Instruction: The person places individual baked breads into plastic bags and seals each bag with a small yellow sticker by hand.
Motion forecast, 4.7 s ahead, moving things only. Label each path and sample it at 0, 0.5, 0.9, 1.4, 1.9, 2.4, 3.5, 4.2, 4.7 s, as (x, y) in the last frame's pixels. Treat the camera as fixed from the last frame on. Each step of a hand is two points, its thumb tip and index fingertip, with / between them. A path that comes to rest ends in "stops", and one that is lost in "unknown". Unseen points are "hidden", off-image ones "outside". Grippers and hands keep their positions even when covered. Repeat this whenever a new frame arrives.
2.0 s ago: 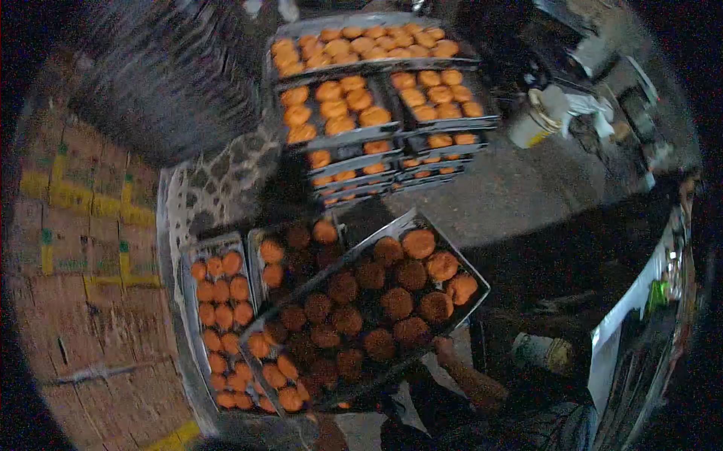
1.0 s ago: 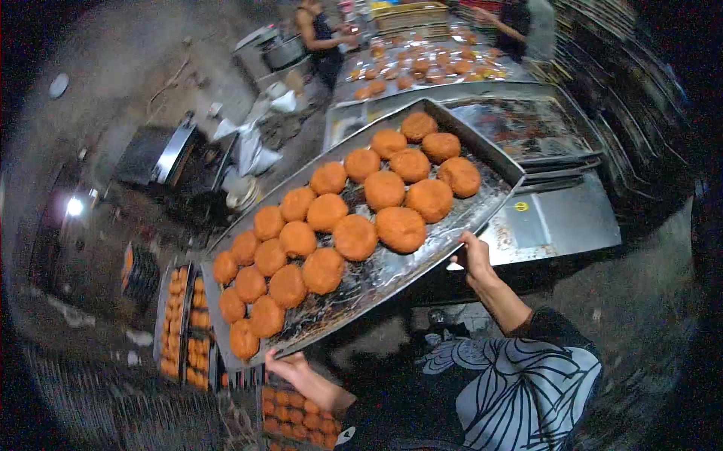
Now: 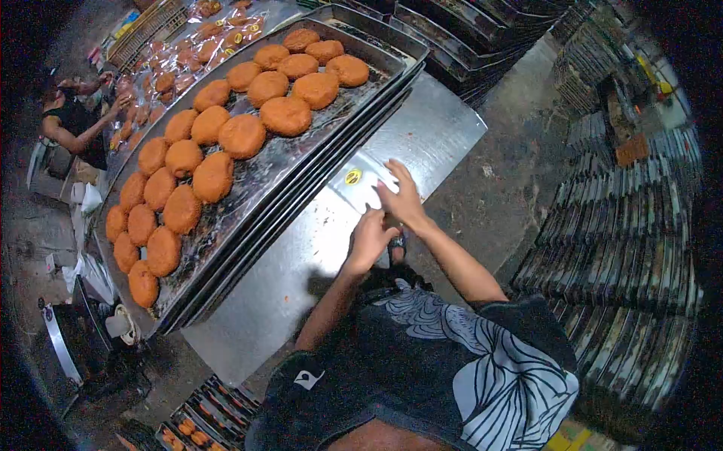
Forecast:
round orange bread: (242, 136) (242, 136) (242, 136) (233, 135) (273, 212) (272, 178) hidden hidden hidden
round orange bread: (142, 284) (142, 284) (142, 284) (142, 284) (142, 284) (142, 284) (142, 284) (142, 284) (179, 261)
clear plastic bag with yellow sticker: (361, 188) (371, 171) (364, 168) (187, 273) (216, 210) (256, 168) hidden hidden hidden
clear plastic bag with yellow sticker: hidden hidden hidden hidden hidden hidden (378, 183) (121, 228) (143, 360)
left hand: (392, 224)/(385, 220) (396, 178)/(393, 173) (405, 171)/(406, 165) (172, 291)/(168, 274) (228, 220)/(214, 204) (301, 189)/(288, 167) (393, 182)/(391, 188) (172, 250)/(147, 261) (154, 379)/(140, 361)
right hand: (378, 184)/(387, 163) (398, 186)/(394, 188) (393, 160)/(388, 171) (234, 152)/(227, 123) (295, 223)/(278, 147) (327, 196)/(339, 123) (405, 180)/(402, 176) (130, 199)/(117, 220) (179, 275)/(154, 279)

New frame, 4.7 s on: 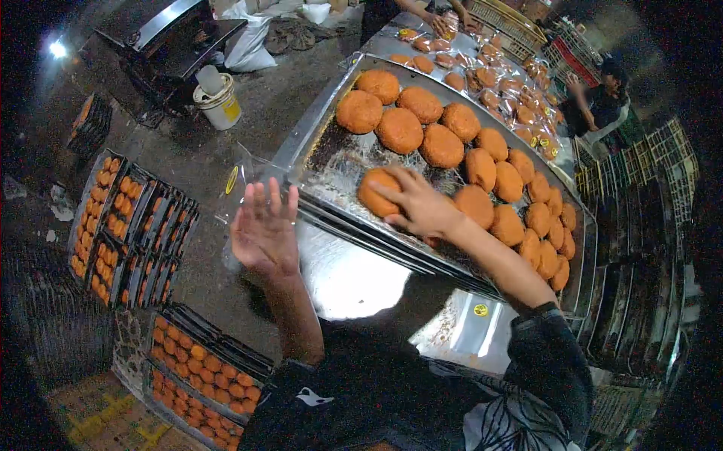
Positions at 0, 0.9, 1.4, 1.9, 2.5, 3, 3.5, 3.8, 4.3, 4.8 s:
round orange bread: (381, 192) (522, 267) hidden hidden hidden hidden hidden hidden hidden hidden
round orange bread: (359, 110) (359, 110) (359, 110) (359, 110) (370, 139) (478, 256) (517, 264) hidden hidden hidden
clear plastic bag with yellow sticker: (258, 189) (534, 286) hidden hidden hidden hidden hidden hidden hidden hidden
clear plastic bag with yellow sticker: hidden hidden (485, 339) (549, 305) (264, 224) (485, 228) (531, 280) hidden hidden hidden
clear plastic bag with yellow sticker: hidden hidden hidden hidden hidden hidden hidden hidden (489, 342) (454, 278)
left hand: (237, 215)/(252, 183) (505, 327)/(502, 327) (479, 347)/(478, 344) (534, 347)/(539, 342) (263, 230)/(257, 207) (474, 240)/(461, 204) (523, 325)/(524, 313) (457, 347)/(460, 341) (499, 356)/(495, 355) (443, 268)/(452, 254)
right hand: (387, 214)/(373, 180) (555, 296)/(554, 289) (484, 363)/(482, 361) (567, 324)/(562, 305) (379, 163)/(381, 134) (493, 279)/(564, 262) (545, 299)/(556, 284) (536, 319)/(552, 288) (493, 358)/(491, 355) (485, 303)/(497, 272)

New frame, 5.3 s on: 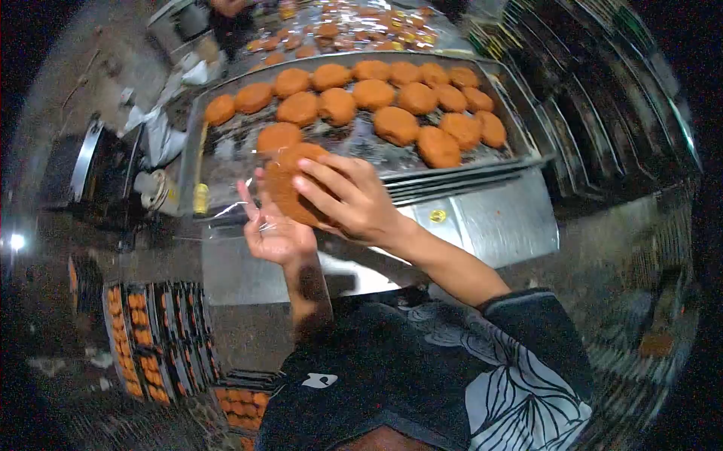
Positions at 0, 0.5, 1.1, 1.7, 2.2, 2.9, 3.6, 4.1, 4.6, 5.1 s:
round orange bread: (300, 183) (342, 170) hidden hidden hidden hidden hidden hidden hidden hidden
round orange bread: (309, 170) (309, 170) (309, 170) (309, 170) (293, 178) (394, 13) hidden hidden hidden hidden
round orange bread: (438, 147) (438, 147) (438, 147) (438, 147) (438, 147) (438, 147) (438, 147) (414, 136) (408, 177) (456, 68)
clear plastic bag with yellow sticker: (239, 205) (349, 164) hidden hidden hidden hidden hidden hidden hidden hidden
clear plastic bag with yellow sticker: hidden hidden (423, 247) (301, 200) (239, 173) (419, 11) hidden hidden hidden hidden
clear plastic bag with yellow sticker: hidden hidden hidden hidden hidden hidden (471, 208) (303, 154) (386, 143) (458, 63)
left hand: (250, 214)/(237, 183) (369, 196)/(369, 183) (430, 254)/(428, 250) (289, 203)/(292, 192) (240, 196)/(233, 171) (444, 258)/(445, 249) (484, 233)/(479, 228) (284, 155)/(282, 141) (391, 160)/(391, 138) (456, 255)/(455, 241)
right hand: (317, 223)/(308, 177) (393, 187)/(412, 152) (436, 267)/(435, 263) (332, 190)/(322, 182) (289, 185)/(306, 129) (415, 108)/(415, 78) (489, 207)/(478, 198) (403, 146)/(414, 129) (406, 186)/(470, 138) (454, 72)/(464, 56)

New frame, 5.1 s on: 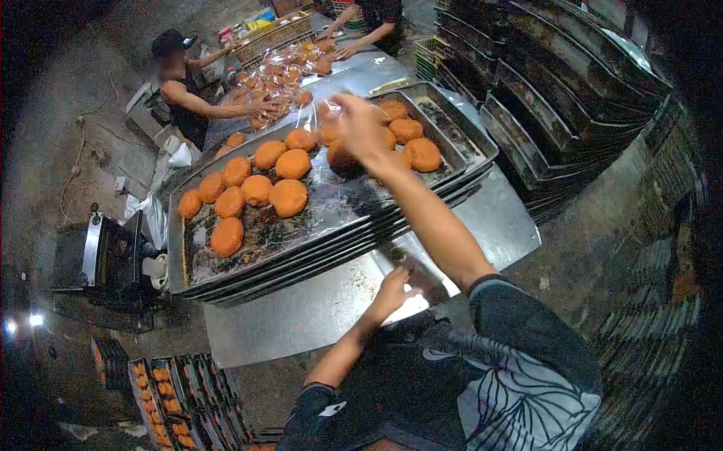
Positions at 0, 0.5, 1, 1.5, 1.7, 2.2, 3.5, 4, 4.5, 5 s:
round orange bread: (393, 112) (393, 112) (393, 112) (393, 112) (393, 112) (381, 115) (338, 232) (304, 54) hidden hidden
clear plastic bag with yellow sticker: hidden (407, 270) (405, 264) (286, 226) (271, 236) (260, 251) (327, 233) (300, 56) hidden hidden
clear plastic bag with yellow sticker: hidden hidden hidden hidden hidden hidden hidden hidden (411, 260) (401, 240)
left hand: (413, 288)/(409, 275) (411, 286)/(415, 281) (430, 273)/(431, 271) (283, 225)/(284, 217) (272, 238)/(267, 224) (261, 257)/(254, 239) (346, 254)/(350, 233) (415, 296)/(413, 287) (410, 278)/(411, 275) (423, 262)/(423, 254)
right hand: (331, 129)/(337, 109) (421, 313)/(419, 305) (430, 271)/(425, 271) (394, 160)/(408, 146) (374, 158)/(391, 158) (363, 113)/(373, 104) (356, 260)/(390, 205) (342, 179)/(337, 151) (416, 301)/(415, 295) (433, 230)/(416, 226)

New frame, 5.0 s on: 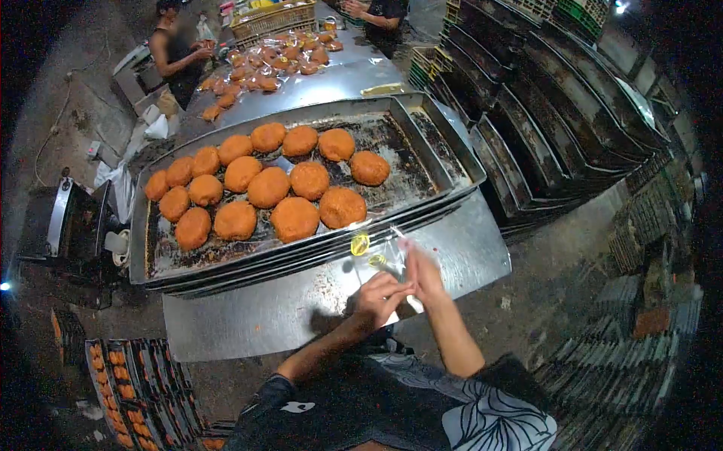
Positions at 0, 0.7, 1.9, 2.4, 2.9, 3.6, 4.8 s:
round orange bread: (368, 168) (291, 223) hidden hidden hidden hidden hidden
round orange bread: (269, 187) (269, 187) (269, 187) (269, 187) (269, 187) (269, 187) (401, 173)
clear plastic bag with yellow sticker: (378, 259) (215, 238) hidden hidden hidden hidden hidden
clear plastic bag with yellow sticker: hidden hidden (386, 274) (379, 283) (385, 296) (213, 270) (407, 186)
left hand: (399, 285)/(400, 277) (216, 241)/(210, 221) (397, 298)/(403, 295) (392, 300)/(389, 297) (395, 310)/(392, 312) (209, 273)/(211, 260) (384, 315)/(384, 304)
right hand: (413, 252)/(394, 245) (314, 233)/(304, 203) (398, 308)/(398, 302) (400, 323)/(399, 317) (399, 319)/(405, 312) (257, 257)/(244, 246) (400, 173)/(401, 167)

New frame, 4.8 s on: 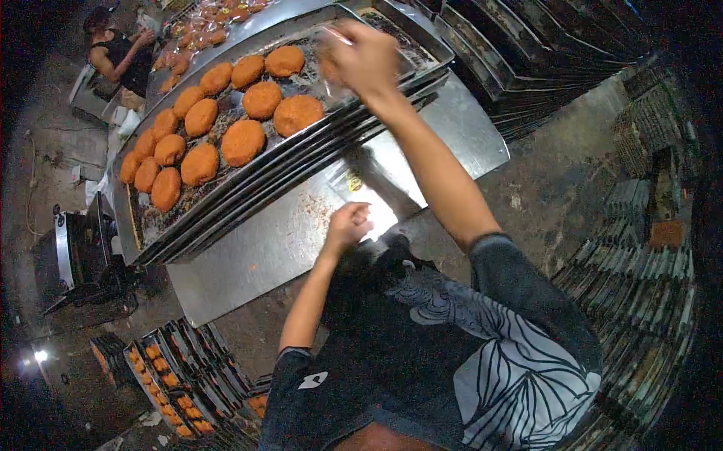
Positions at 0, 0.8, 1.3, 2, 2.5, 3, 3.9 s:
round orange bread: (200, 165) (200, 165) (200, 165) (211, 169) (256, 137) hidden hidden
clear plastic bag with yellow sticker: hidden (368, 183) (170, 222) (167, 174) (250, 130) hidden hidden
clear plastic bag with yellow sticker: hidden hidden hidden hidden hidden (362, 185) (128, 263)
left hand: (368, 216)/(365, 204) (407, 206)/(404, 202) (167, 226)/(170, 214) (174, 183)/(174, 165) (289, 155)/(289, 145) (367, 212)/(366, 206) (131, 264)/(132, 253)
right hand: (322, 50)/(325, 46) (409, 204)/(410, 202) (195, 193)/(187, 170) (198, 198)/(179, 148) (284, 121)/(292, 97) (371, 212)/(368, 204) (120, 198)/(122, 196)

